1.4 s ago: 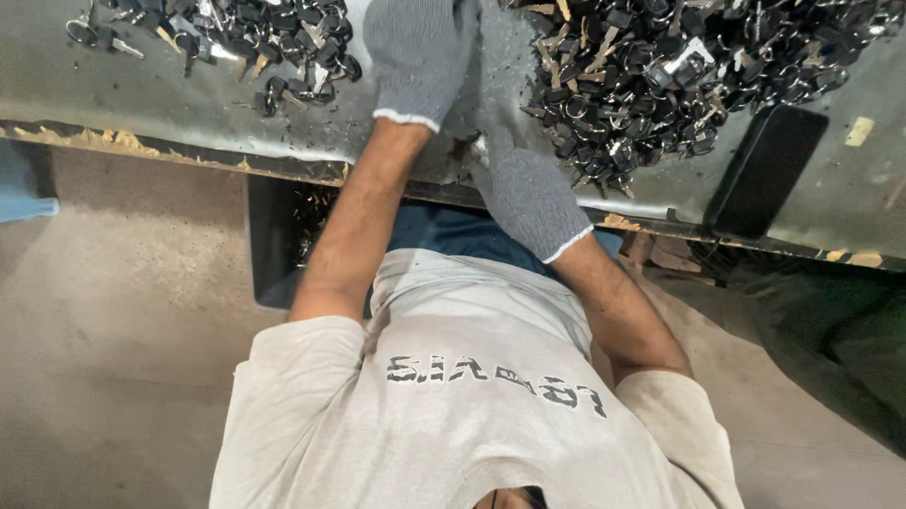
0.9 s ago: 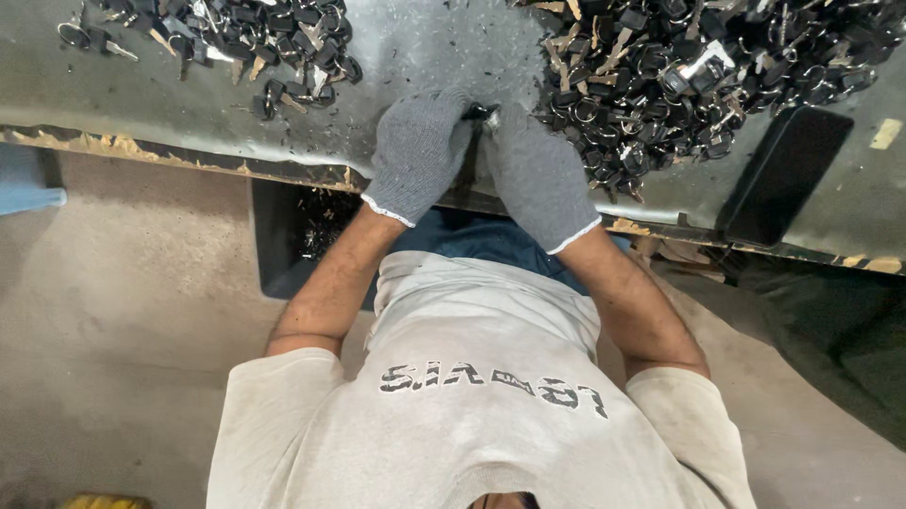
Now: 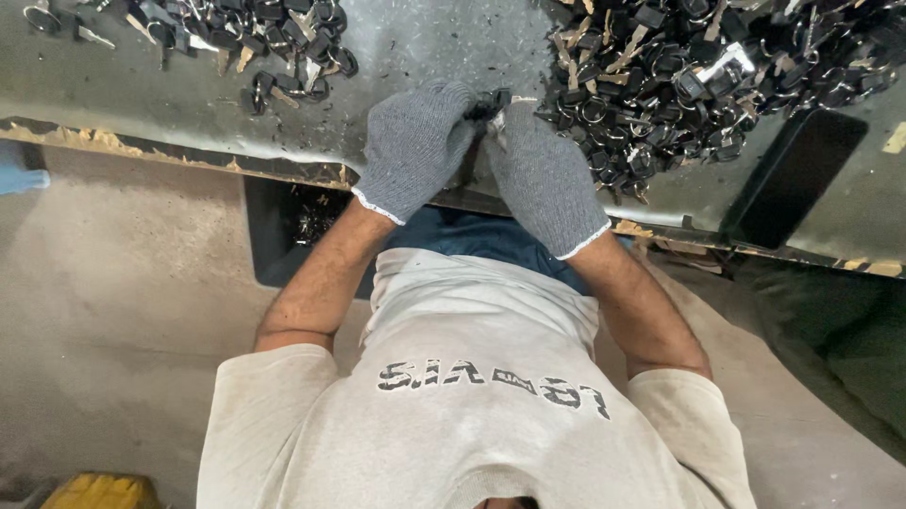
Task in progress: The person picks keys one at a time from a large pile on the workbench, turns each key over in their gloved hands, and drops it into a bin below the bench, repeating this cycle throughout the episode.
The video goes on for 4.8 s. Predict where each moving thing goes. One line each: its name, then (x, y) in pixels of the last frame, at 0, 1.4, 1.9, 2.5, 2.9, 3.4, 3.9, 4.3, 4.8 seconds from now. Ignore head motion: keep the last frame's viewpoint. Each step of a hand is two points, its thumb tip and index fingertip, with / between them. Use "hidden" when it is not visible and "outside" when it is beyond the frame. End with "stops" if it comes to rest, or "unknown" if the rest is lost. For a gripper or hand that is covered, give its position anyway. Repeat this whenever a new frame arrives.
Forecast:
small metal trimming tool: (497, 123) (492, 116) (484, 126) (488, 141) (495, 131) (511, 160) (519, 146) (495, 122) (502, 120)
black-headed keys on a ring: (493, 102) (492, 102) (478, 94) (496, 111) (491, 110) (498, 132) (501, 110) (502, 102) (486, 94)
left hand: (473, 129)/(468, 106) (468, 125)/(476, 106) (466, 135)/(485, 102) (473, 138)/(466, 133) (463, 139)/(467, 118) (467, 145)/(475, 117) (474, 128)/(472, 83) (471, 131)/(478, 105) (472, 123)/(471, 106)
right hand: (490, 143)/(509, 121) (508, 128)/(518, 112) (487, 147)/(503, 122) (499, 153)/(512, 139) (494, 149)/(509, 122) (502, 179)/(524, 116) (512, 164)/(532, 138) (504, 138)/(516, 118) (500, 143)/(516, 121)

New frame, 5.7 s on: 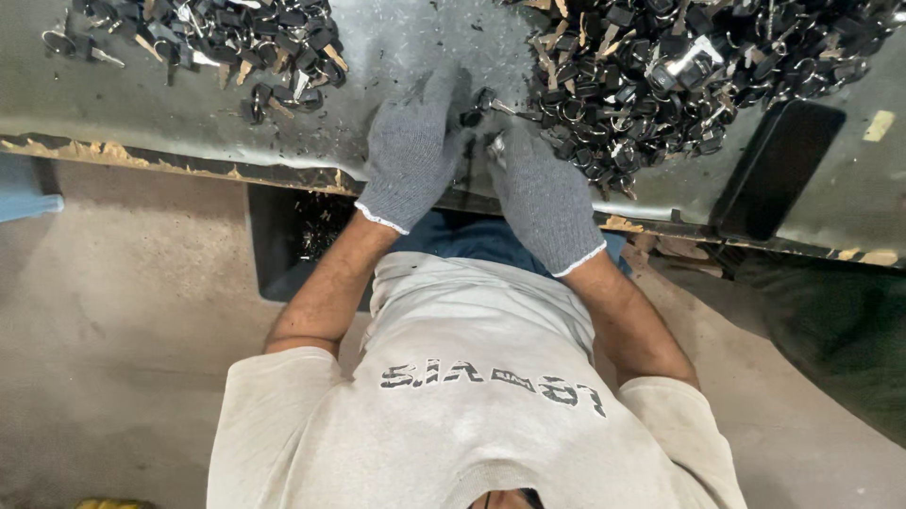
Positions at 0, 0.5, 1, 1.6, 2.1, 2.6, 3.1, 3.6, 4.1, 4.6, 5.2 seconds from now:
small metal trimming tool: (497, 146) (492, 137) (488, 128) (493, 138) (496, 146) (480, 162) (483, 153) (500, 145) hidden hidden (500, 154)
black-headed keys on a ring: (481, 107) (483, 103) (483, 113) (478, 106) (484, 132) (485, 129) (483, 126) (500, 122) (485, 116) (487, 109) (481, 127)
left hand: (462, 131)/(458, 86) (462, 141)/(471, 112) (458, 142)/(464, 119) (455, 148)/(476, 115) (460, 147)/(453, 137) (465, 175)/(461, 168) (464, 168)/(458, 160) (485, 129)/(486, 110) (466, 144)/(468, 128) (459, 147)/(461, 102) (464, 151)/(451, 145)
right hand: (495, 161)/(514, 132) (497, 140)/(501, 125) (490, 144)/(508, 127) (481, 150)/(496, 136) (497, 161)/(514, 141) (493, 164)/(507, 162) (476, 176)/(493, 154) (493, 174)/(512, 153) (495, 145)/(508, 135) (493, 154)/(507, 136) (495, 170)/(519, 155)

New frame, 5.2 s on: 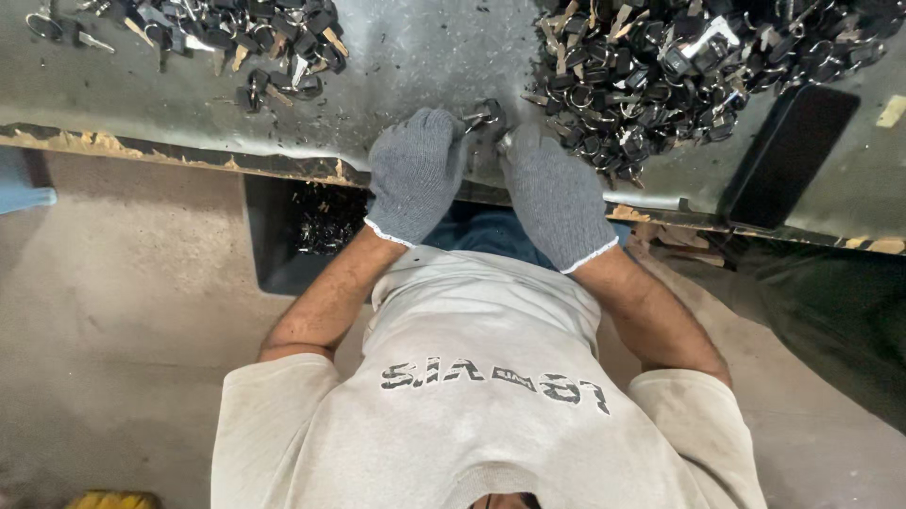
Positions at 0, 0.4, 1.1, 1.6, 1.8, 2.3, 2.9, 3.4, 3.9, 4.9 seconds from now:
small metal trimming tool: (504, 143) (492, 139) (489, 136) (499, 132) (490, 124) (510, 128) (480, 133) (496, 120) (482, 144) (499, 121)
right hand: (498, 159)/(523, 143) (485, 167)/(501, 137) (490, 159)/(505, 122) (492, 157)/(514, 122) (491, 148)/(510, 102) (496, 139)/(517, 121) (493, 147)/(505, 130) (488, 137)/(508, 106) (494, 152)/(507, 148) (492, 145)/(512, 119)

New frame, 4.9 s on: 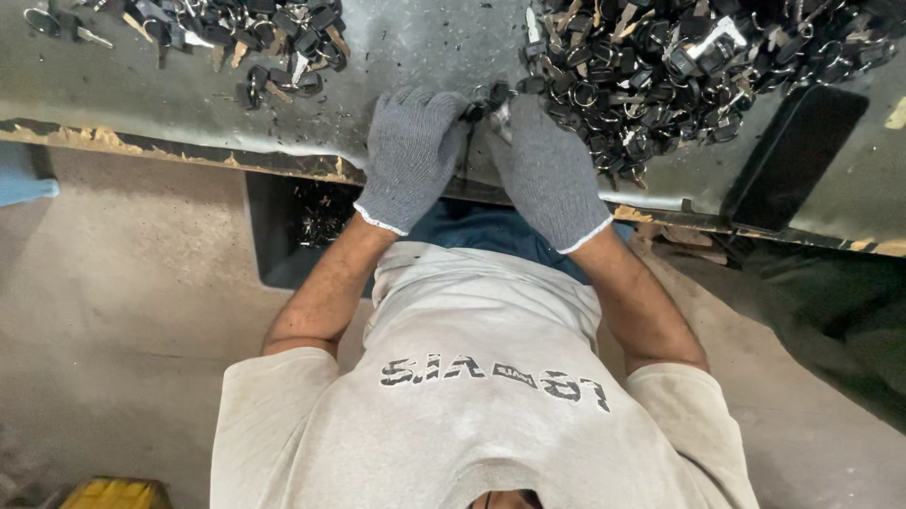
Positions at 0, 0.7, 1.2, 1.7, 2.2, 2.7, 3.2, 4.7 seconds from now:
small metal trimming tool: (501, 119) (488, 142) (496, 124) (495, 134) (496, 133) (487, 132) (489, 128) (478, 143)
black-headed keys on a ring: (490, 100) (492, 105) (492, 103) (419, 56) (335, 3) stops
left hand: (458, 126)/(460, 105) (464, 139)/(453, 133) (460, 123)/(444, 128) outside (467, 133)/(464, 91) (468, 137)/(472, 114) (466, 137)/(470, 118) (459, 153)/(475, 115)
right hand: (494, 143)/(514, 117) (492, 156)/(513, 147) (497, 152)/(515, 111) (491, 154)/(509, 102) (490, 156)/(507, 94) (492, 146)/(513, 139) (502, 129)/(516, 120) (479, 163)/(497, 145)

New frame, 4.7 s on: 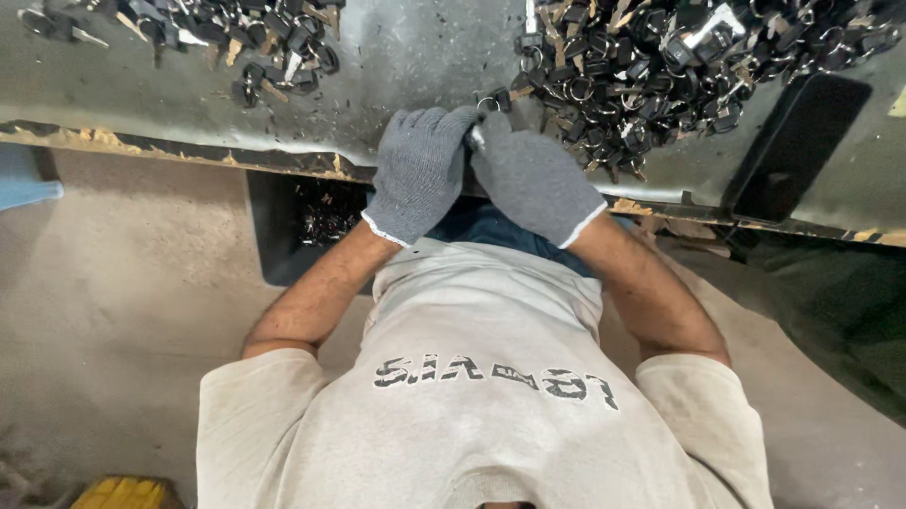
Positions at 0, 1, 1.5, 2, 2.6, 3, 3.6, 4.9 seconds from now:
small metal trimming tool: (476, 139) (519, 150) (485, 118) (481, 117) (490, 154) (497, 132) hidden (485, 146)
black-headed keys on a ring: (494, 103) (498, 116) (483, 104) (350, 9) stops
left hand: (456, 148)/(472, 110) (456, 122)/(468, 106) (460, 128)/(477, 102) unknown
right hand: (477, 159)/(494, 139) (508, 163)/(528, 139) (500, 127)/(513, 120) (485, 142)/(501, 93) (493, 165)/(513, 136) (491, 149)/(518, 104) (498, 135)/(514, 125) (501, 154)/(512, 146)

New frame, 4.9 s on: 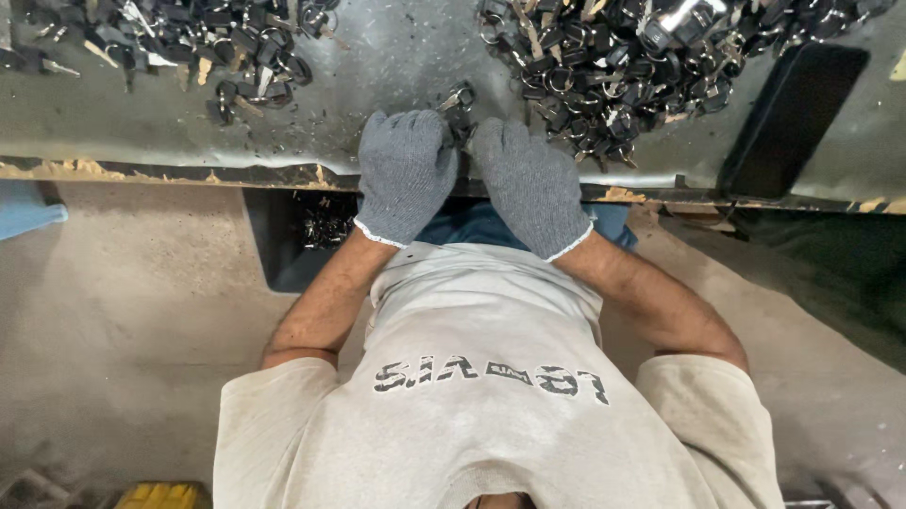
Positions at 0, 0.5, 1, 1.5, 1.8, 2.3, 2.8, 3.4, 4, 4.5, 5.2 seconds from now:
small metal trimming tool: (471, 143) (468, 128) (472, 140) (484, 121) (468, 173) (478, 181) (485, 123) (477, 126) (486, 146) (469, 108) (460, 163)
black-headed keys on a ring: (459, 105) (460, 100) (483, 107) (475, 109) (476, 131) (487, 140) (480, 99) hidden hidden hidden hidden
black-headed keys on a ring: hidden hidden hidden hidden hidden hidden hidden hidden hidden (470, 89) (485, 125)
smaller heap of black-headed keys: (191, 37) (191, 37) (191, 37) (191, 37) (191, 37) (191, 37) (191, 37) (133, 40) (79, 42) stops
left hand: (448, 146)/(440, 138) (448, 140)/(442, 137) (456, 145)/(443, 144) (462, 146)/(449, 144) (451, 136)/(492, 114) (465, 123)/(501, 92) (453, 135)/(450, 116) unknown
right hand: (488, 149)/(499, 140) (464, 151)/(479, 124) (479, 142)/(499, 134) (482, 143)/(499, 122) (471, 192)/(488, 171) (484, 202)/(501, 177) (478, 144)/(498, 118) (479, 148)/(496, 128) (486, 164)/(504, 118) (475, 127)/(488, 99) (471, 186)/(488, 159)

